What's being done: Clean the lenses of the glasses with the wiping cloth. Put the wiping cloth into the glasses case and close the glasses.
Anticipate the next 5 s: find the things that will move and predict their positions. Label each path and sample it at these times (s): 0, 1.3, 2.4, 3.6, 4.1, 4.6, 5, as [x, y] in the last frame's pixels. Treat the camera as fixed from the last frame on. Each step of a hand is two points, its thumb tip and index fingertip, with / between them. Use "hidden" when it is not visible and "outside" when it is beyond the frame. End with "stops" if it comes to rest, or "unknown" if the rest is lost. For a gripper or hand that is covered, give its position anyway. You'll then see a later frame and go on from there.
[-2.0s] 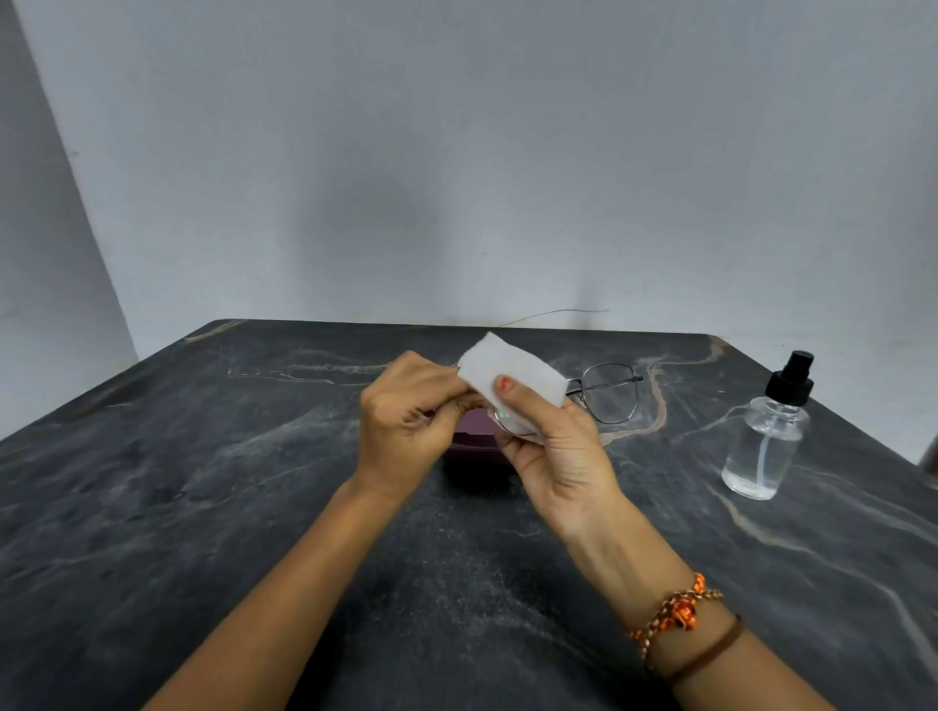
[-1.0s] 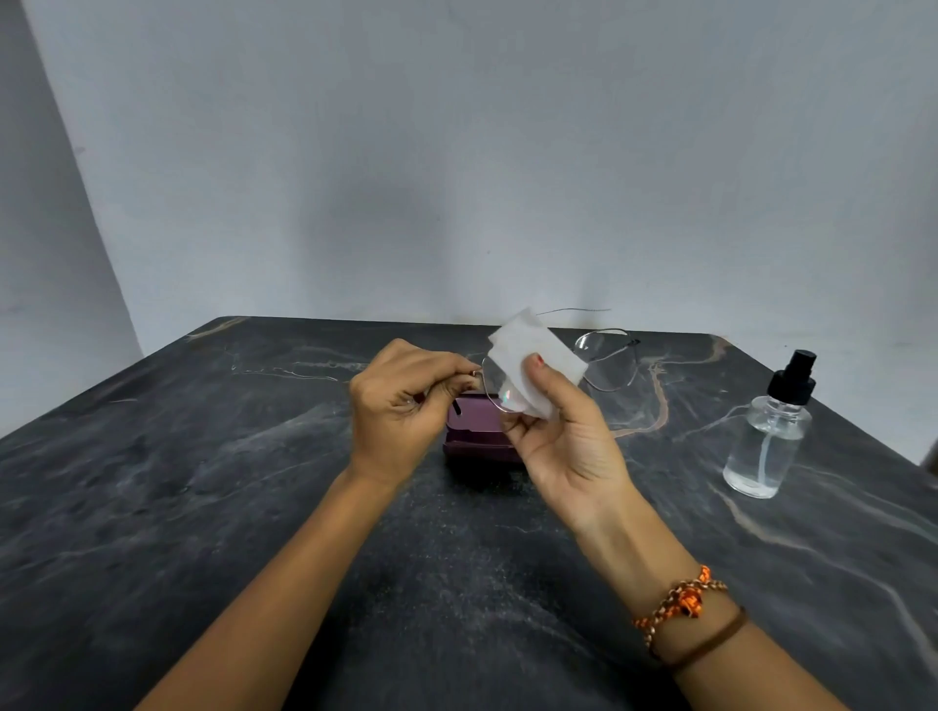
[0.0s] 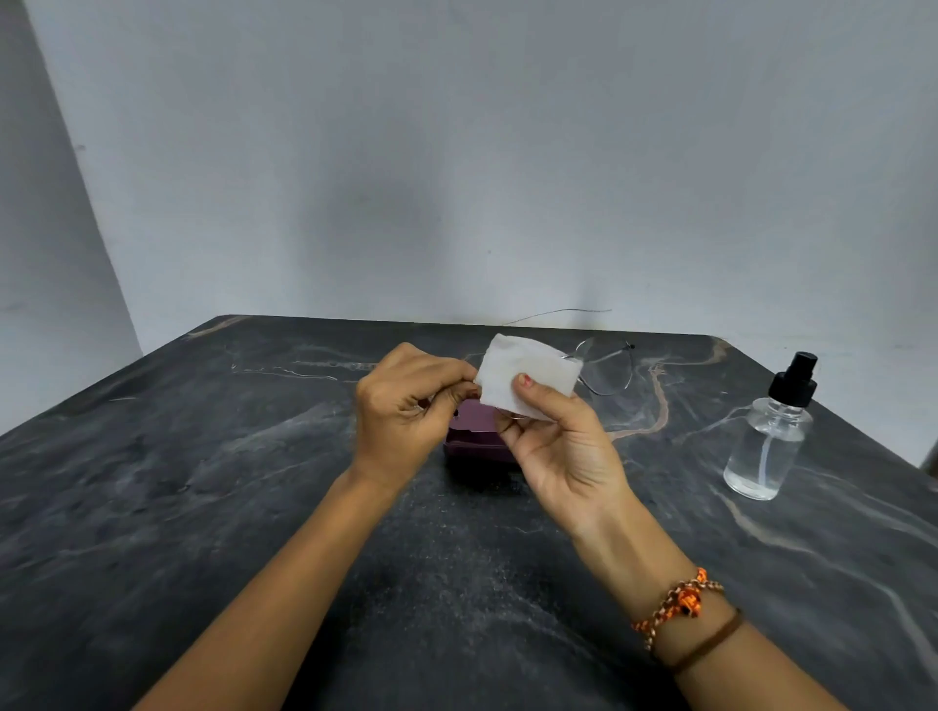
metal-framed glasses: [564, 365] [560, 371] [480, 300] [487, 313] [532, 361] [530, 360] [524, 357]
white wiping cloth: [528, 375] [510, 390] [571, 359] [666, 455] stops
left hand: [471, 369]/[472, 375] [447, 363]/[466, 368] [397, 321]/[374, 294] [404, 322]/[382, 297] [453, 344]/[452, 349] [448, 350]/[442, 331] [436, 345]/[415, 304]
right hand: [510, 382]/[509, 352] [496, 401]/[495, 357] [557, 365]/[557, 355] [631, 371]/[641, 346] [610, 335]/[592, 339] [600, 342]/[592, 343] [593, 346]/[584, 346]

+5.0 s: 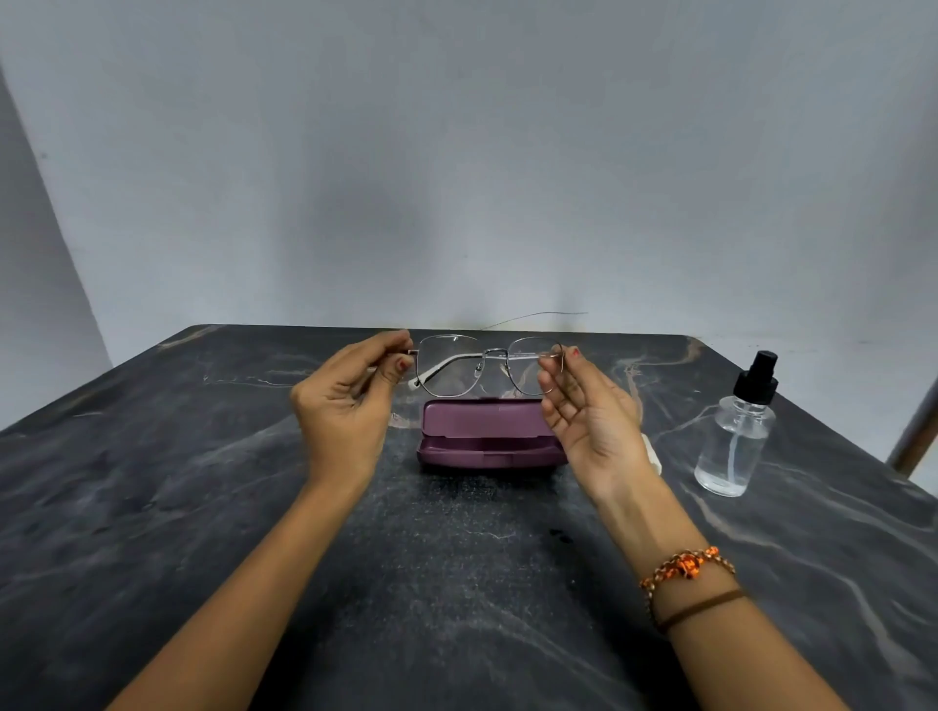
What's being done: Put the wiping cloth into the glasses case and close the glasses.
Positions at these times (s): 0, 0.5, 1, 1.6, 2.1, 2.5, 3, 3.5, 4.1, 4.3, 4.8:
metal-framed glasses: [492, 362] [469, 354] [460, 357] [450, 362] [420, 379] [327, 434] [336, 468] [338, 490] stops
left hand: [404, 353]/[382, 311] [396, 341]/[384, 313] [387, 342]/[390, 322] [377, 345]/[376, 329] [351, 351]/[350, 345] [239, 426]/[266, 412] [267, 460]/[274, 444] [265, 494]/[274, 476] [268, 486]/[279, 453] [255, 402]/[248, 383] [551, 433]/[554, 428]
right hand: [561, 349]/[552, 350] [544, 355]/[535, 349] [539, 358]/[532, 352] [525, 370]/[519, 357] [495, 381]/[487, 380] [413, 430]/[403, 440] [414, 455]/[404, 477] [414, 465]/[401, 489] [432, 437]/[425, 455] [443, 427]/[442, 390] [615, 420]/[602, 395]

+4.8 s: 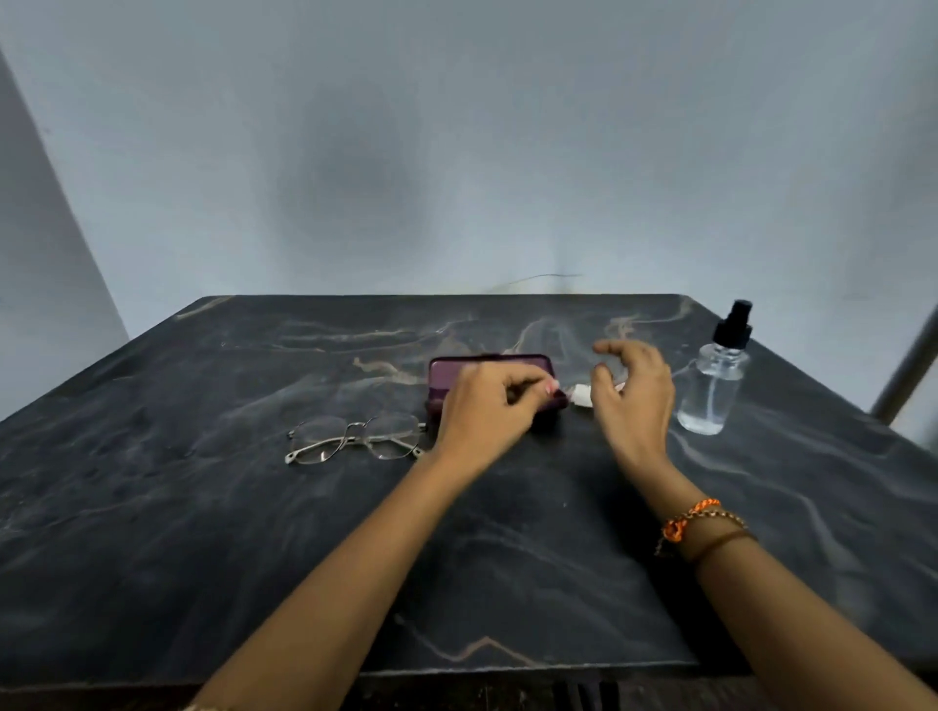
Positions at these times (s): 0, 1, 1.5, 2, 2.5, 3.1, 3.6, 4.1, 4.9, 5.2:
white wiping cloth: [583, 394] [599, 358] [546, 375] [530, 366] [508, 368] [496, 395] [498, 402] [498, 408] stops
left hand: [547, 379]/[549, 374] [546, 378]/[549, 368] [517, 349]/[525, 350] [472, 328]/[476, 340] [459, 348]/[460, 361] [440, 374]/[444, 384] [442, 383]/[442, 387] [437, 392]/[440, 388] [429, 392]/[437, 377] [429, 386]/[430, 385]
right hand: [605, 367]/[594, 346] [616, 341]/[607, 327] [560, 359]/[556, 345] [561, 361]/[545, 383] [555, 352]/[560, 363] [539, 380]/[547, 392] [547, 392]/[550, 400] [550, 401]/[552, 404] [564, 395]/[547, 397] [552, 397]/[547, 398]

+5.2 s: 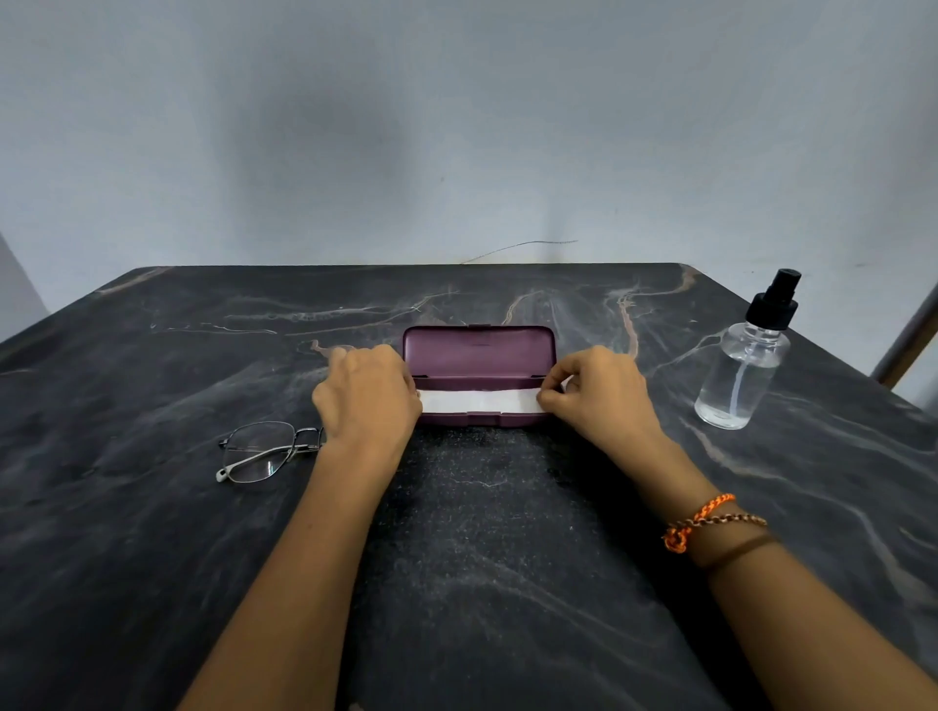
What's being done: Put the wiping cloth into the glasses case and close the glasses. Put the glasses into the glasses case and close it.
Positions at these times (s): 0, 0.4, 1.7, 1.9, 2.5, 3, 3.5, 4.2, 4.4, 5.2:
metal-framed glasses: [305, 444] [305, 444] [305, 444] [308, 447] [366, 379] [488, 338] [483, 359] [487, 381] [485, 388] [481, 391]
left hand: [400, 378]/[402, 375] [413, 361]/[408, 361] [230, 389]/[219, 449] [240, 390]/[224, 448] [266, 357]/[285, 367] [412, 322]/[414, 320] [411, 333]/[422, 341] [411, 370]/[423, 383] [422, 367]/[424, 383] [432, 421]/[426, 349]
right hand: [548, 387]/[541, 389] [543, 365]/[542, 371] [404, 433]/[399, 391] [389, 429]/[386, 414] [455, 371]/[450, 378] [556, 332]/[546, 332] [555, 348]/[540, 352] [556, 372]/[542, 374] [556, 374]/[545, 377] [552, 387]/[542, 373]

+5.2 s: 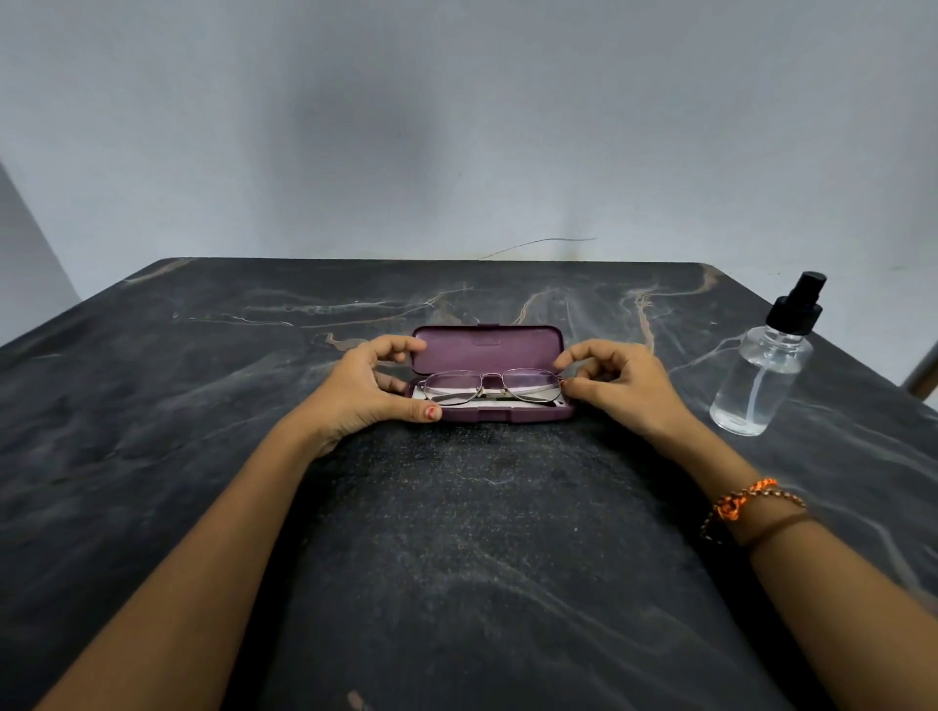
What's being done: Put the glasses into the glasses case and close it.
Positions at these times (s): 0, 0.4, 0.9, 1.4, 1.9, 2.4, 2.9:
left hand: [440, 417]/[437, 345] [438, 408]/[417, 323] [437, 421]/[424, 324] [447, 422]/[450, 366] [453, 422]/[454, 356] [446, 420]/[451, 363] [447, 422]/[451, 370]
right hand: [562, 386]/[553, 372] [561, 369]/[554, 350] [544, 438]/[553, 341] [544, 429]/[557, 373] [542, 413]/[533, 358] [547, 411]/[539, 366] [544, 411]/[539, 371]

